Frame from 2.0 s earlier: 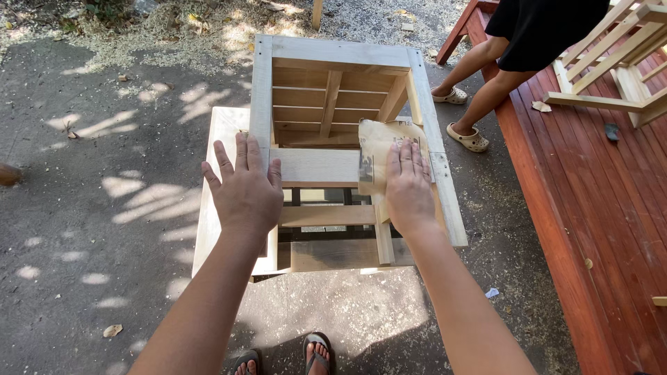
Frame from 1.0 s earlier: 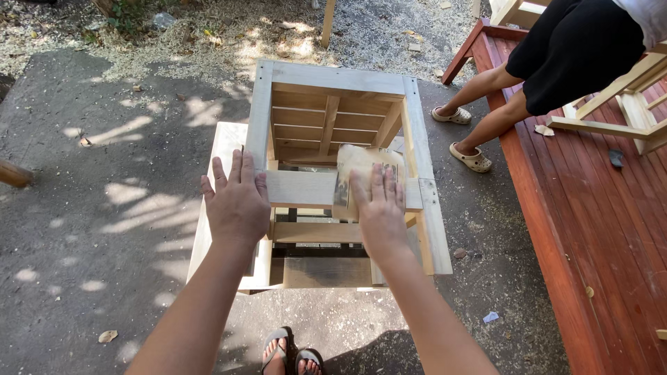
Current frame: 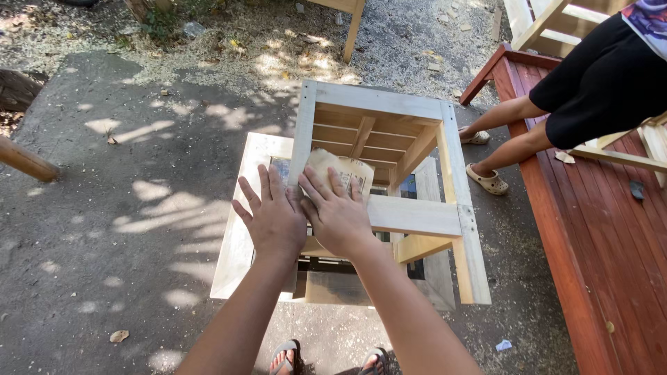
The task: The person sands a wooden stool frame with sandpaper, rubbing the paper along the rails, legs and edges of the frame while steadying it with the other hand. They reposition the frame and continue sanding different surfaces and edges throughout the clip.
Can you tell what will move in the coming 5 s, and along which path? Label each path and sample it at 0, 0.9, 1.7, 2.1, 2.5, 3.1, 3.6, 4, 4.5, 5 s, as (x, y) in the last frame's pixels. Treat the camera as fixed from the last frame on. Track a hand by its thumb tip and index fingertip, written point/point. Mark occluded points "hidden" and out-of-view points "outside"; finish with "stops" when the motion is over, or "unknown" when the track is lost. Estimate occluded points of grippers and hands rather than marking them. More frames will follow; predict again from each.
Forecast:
tan sandpaper sheet: (338, 187) (349, 211) (341, 194) (341, 193) (340, 194) (346, 210) (342, 195) (342, 194) (344, 208) (351, 213)
right hand: (310, 214)/(307, 184) (315, 232)/(311, 203) (316, 227)/(312, 198) (317, 221)/(313, 193) (316, 225)/(311, 194) (316, 234)/(310, 204) (318, 227)/(315, 197) (317, 225)/(313, 196) (314, 236)/(309, 204) (313, 231)/(312, 201)

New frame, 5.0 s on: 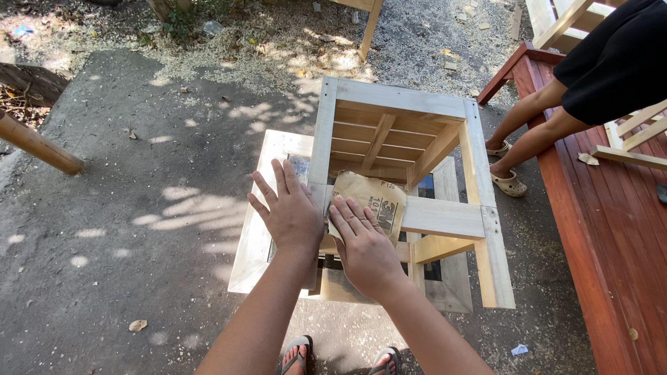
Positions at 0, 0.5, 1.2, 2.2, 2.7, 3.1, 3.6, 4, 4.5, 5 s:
tan sandpaper sheet: (368, 209) (368, 194) (380, 205) (365, 203) (372, 206) (375, 204) (367, 191) (364, 193) (365, 213) (370, 208)
left hand: (304, 184)/(281, 159) (307, 185)/(285, 159) (310, 187)/(289, 161) (310, 186)/(289, 159) (311, 185)/(290, 160) (312, 186)/(291, 161) stops
right hand: (330, 226)/(329, 196) (341, 222)/(340, 194) (343, 223)/(341, 197) (333, 227)/(330, 195) (333, 222)/(330, 191) (350, 232)/(339, 196) (355, 224)/(348, 186) (353, 225)/(342, 188) (345, 230)/(334, 191) (361, 232)/(353, 191)

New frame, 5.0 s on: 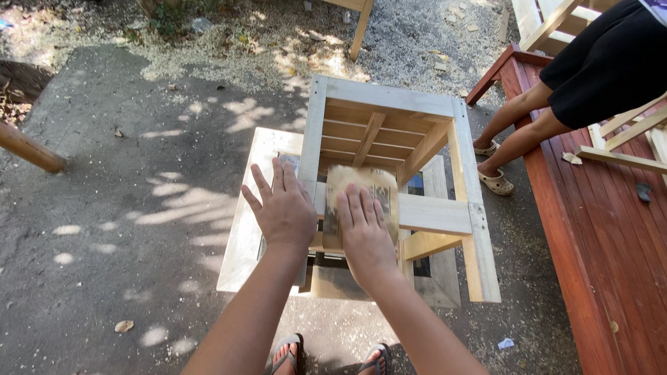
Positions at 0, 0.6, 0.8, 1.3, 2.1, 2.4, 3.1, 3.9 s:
tan sandpaper sheet: (361, 206) (354, 207) (354, 199) (365, 196) (377, 208) (363, 197) (337, 190) (370, 196)
left hand: (300, 185)/(283, 163) (296, 185)/(278, 161) (298, 184)/(282, 162) (314, 190)/(291, 162) (307, 189)/(296, 163) (305, 190)/(295, 164) (307, 183)/(291, 162) (308, 189)/(298, 163)
right hand: (351, 230)/(344, 189) (344, 226)/(331, 189) (349, 227)/(338, 189) (358, 225)/(340, 190) (369, 233)/(347, 191) (360, 231)/(341, 189) (324, 225)/(312, 186) (362, 222)/(348, 182)

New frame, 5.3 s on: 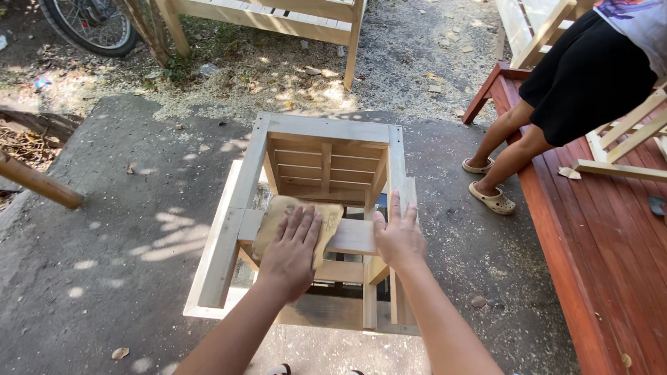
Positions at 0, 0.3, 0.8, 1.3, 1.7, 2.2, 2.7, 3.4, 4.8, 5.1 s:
tan sandpaper sheet: (298, 231) (285, 221) (278, 240) (272, 232) (289, 231) (268, 218) (296, 224) (264, 235) (316, 245) (322, 238)
left hand: (313, 253)/(317, 211) (313, 233)/(308, 205) (304, 244)/(304, 209) (296, 230)/(300, 201) (319, 228)/(315, 200) (310, 214)/(302, 187) (333, 218)/(329, 192) (303, 226)/(296, 197) (311, 249)/(317, 218) (318, 245)/(322, 219)
right hand: (376, 213)/(399, 190) (381, 206)/(396, 180) (380, 198)/(398, 171) (381, 200)/(396, 173) (381, 198)/(397, 172) (381, 199)/(397, 173) (382, 196)/(397, 170) (380, 197)/(396, 170) (381, 195)/(397, 167) (384, 195)/(400, 166)

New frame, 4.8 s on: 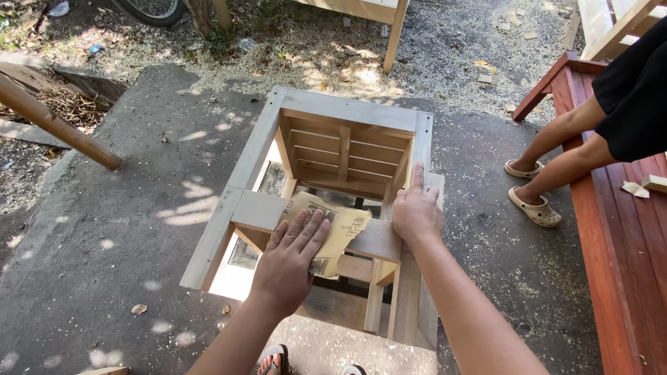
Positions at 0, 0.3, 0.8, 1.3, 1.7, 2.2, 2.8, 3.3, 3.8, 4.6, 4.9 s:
wooden stool frame: (324, 216) (327, 214) (324, 212) (323, 211) (314, 211) (313, 211) (309, 208) (308, 207) (309, 206) stops
tan sandpaper sheet: (324, 234) (333, 228) (353, 218) (344, 218) (321, 236) (326, 246) (341, 257) (344, 244) (342, 260) (339, 263) (340, 254)
left hand: (319, 239)/(329, 207) (327, 235)/(335, 208) (355, 235)/(355, 207) (352, 242)/(355, 208) (304, 251)/(335, 211) (361, 255)/(375, 216) (380, 266)/(390, 228) (378, 270)/(392, 235) (379, 272)/(391, 237) (388, 278)/(399, 242) (380, 274)/(394, 239)
right hand: (403, 190)/(425, 161) (406, 190)/(428, 161) (402, 186)/(424, 161) (415, 179)/(422, 158) (408, 180)/(416, 160) (408, 179)/(415, 159) (406, 181)/(415, 160) (406, 175)/(413, 155) stops

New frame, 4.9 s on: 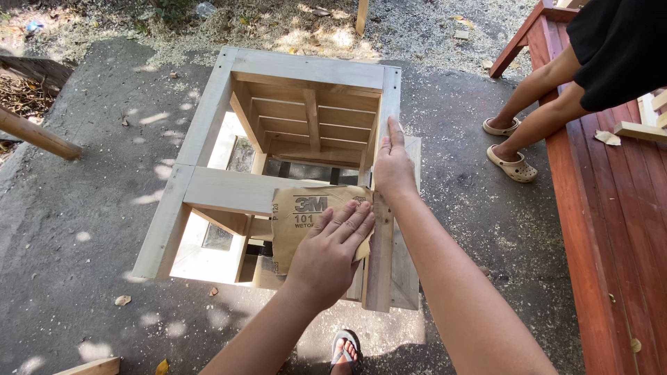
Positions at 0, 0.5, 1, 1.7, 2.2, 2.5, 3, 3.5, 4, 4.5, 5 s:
tan sandpaper sheet: (320, 228) (319, 210) (308, 225) (312, 225) (321, 209) (310, 219) (301, 198) (275, 220) (232, 191) (259, 189) (290, 189)
left hand: (361, 245)/(373, 209) (355, 235)/(367, 201) (343, 247)/(366, 217) (353, 240)/(370, 203) (358, 233)/(369, 201) (354, 234)/(367, 197) (344, 221)/(351, 189) (317, 222)/(327, 191) (285, 200)/(284, 175) (311, 192)/(307, 160) (334, 200)/(329, 167)
right hand: (387, 140)/(393, 117) (385, 151)/(392, 130) (386, 144)/(392, 126) (382, 145)/(388, 125) (384, 144)/(387, 123) (383, 147)/(386, 126) (382, 146)/(387, 126) (386, 148)/(390, 128) (389, 149)/(392, 130) (389, 145)/(394, 124) (394, 151)/(396, 133)

